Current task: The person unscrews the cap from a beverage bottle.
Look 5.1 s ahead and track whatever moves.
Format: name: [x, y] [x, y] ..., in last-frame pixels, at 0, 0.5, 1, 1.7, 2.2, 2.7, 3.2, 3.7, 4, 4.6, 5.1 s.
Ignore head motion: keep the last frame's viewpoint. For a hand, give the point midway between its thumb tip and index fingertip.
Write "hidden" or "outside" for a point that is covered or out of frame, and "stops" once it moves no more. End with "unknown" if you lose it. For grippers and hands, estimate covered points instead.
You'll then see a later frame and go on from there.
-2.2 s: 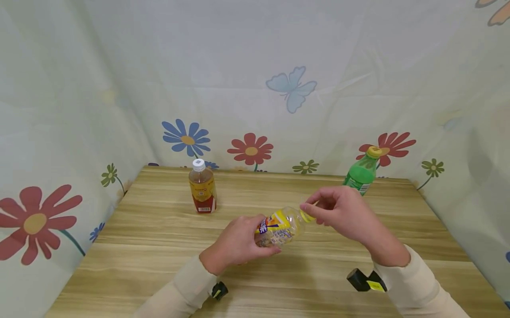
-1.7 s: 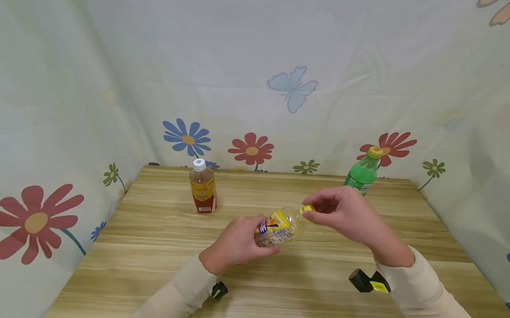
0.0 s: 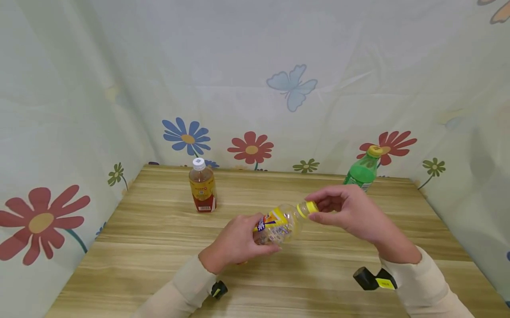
yellow bottle cap: [312, 208] [314, 206] [314, 208] [313, 220] [313, 239] [315, 253] [317, 264] [319, 266] stops
right hand: [310, 209] [313, 207] [313, 207] [312, 221] [312, 239] [313, 252] [315, 264] [318, 267] stops

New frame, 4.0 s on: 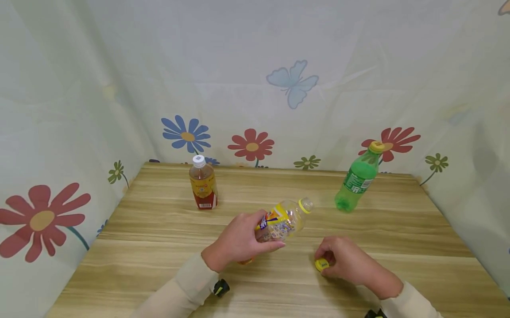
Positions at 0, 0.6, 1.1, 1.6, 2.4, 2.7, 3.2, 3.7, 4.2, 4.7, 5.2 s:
clear tea bottle with yellow label: [276, 224] [276, 226] [276, 226] [276, 227] [276, 226] [277, 227] [278, 225] [281, 220] [286, 211] [287, 193] [289, 183]
left hand: [281, 232] [282, 233] [282, 233] [282, 233] [283, 233] [284, 234] [284, 232] [287, 225] [293, 217] [295, 195] [295, 188]
right hand: [320, 265] [321, 267] [321, 267] [320, 266] [320, 258] [320, 257] [315, 219] [293, 206] [286, 200] [287, 181] [290, 172]

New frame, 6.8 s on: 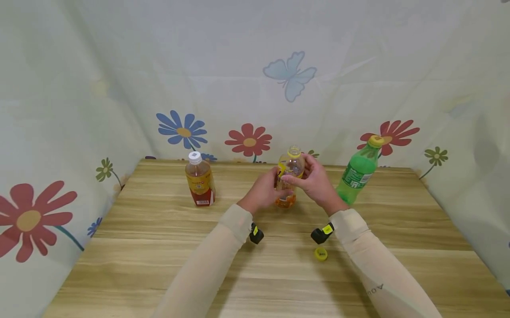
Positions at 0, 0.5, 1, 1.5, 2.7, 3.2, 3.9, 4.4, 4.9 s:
left hand: [293, 182] [292, 183] [289, 182] [284, 177] [346, 195] [351, 183] [351, 178] stops
right hand: [291, 165] [289, 167] [295, 165] [306, 162] [387, 148] [381, 151] [367, 157] stops

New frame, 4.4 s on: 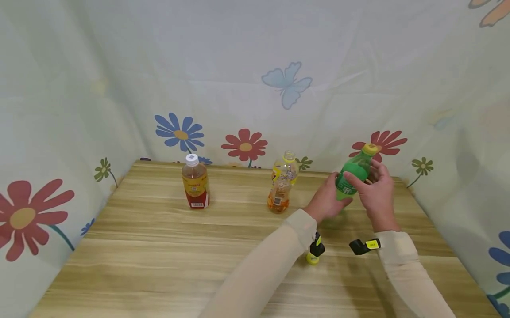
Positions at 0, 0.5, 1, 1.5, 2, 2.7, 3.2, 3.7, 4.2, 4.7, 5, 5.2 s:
green soda bottle: [354, 174] [355, 174] [358, 176] [341, 195] [315, 211] [287, 227] [280, 230] [276, 230] [275, 230] [271, 229] stops
left hand: [347, 185] [345, 185] [347, 190] [332, 205] [306, 220] [283, 233] [277, 236] [274, 236] [271, 236] stops
right hand: [359, 164] [362, 163] [363, 168] [349, 182] [323, 198] [295, 215] [286, 219] [282, 220] [283, 220] [306, 198] [312, 194] [310, 197]

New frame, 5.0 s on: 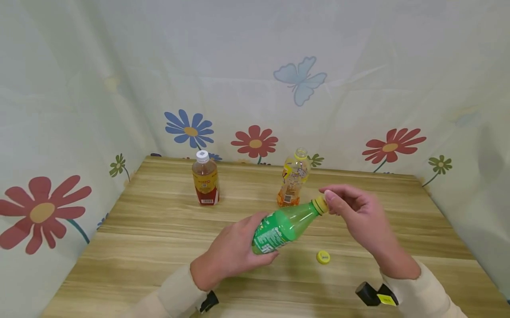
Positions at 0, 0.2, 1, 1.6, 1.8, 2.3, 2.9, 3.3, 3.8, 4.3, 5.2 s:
right hand: [325, 193] [323, 196] [320, 202] [317, 204] [317, 204] [316, 206] [320, 200] [318, 206] [317, 210] [316, 212] [314, 214]

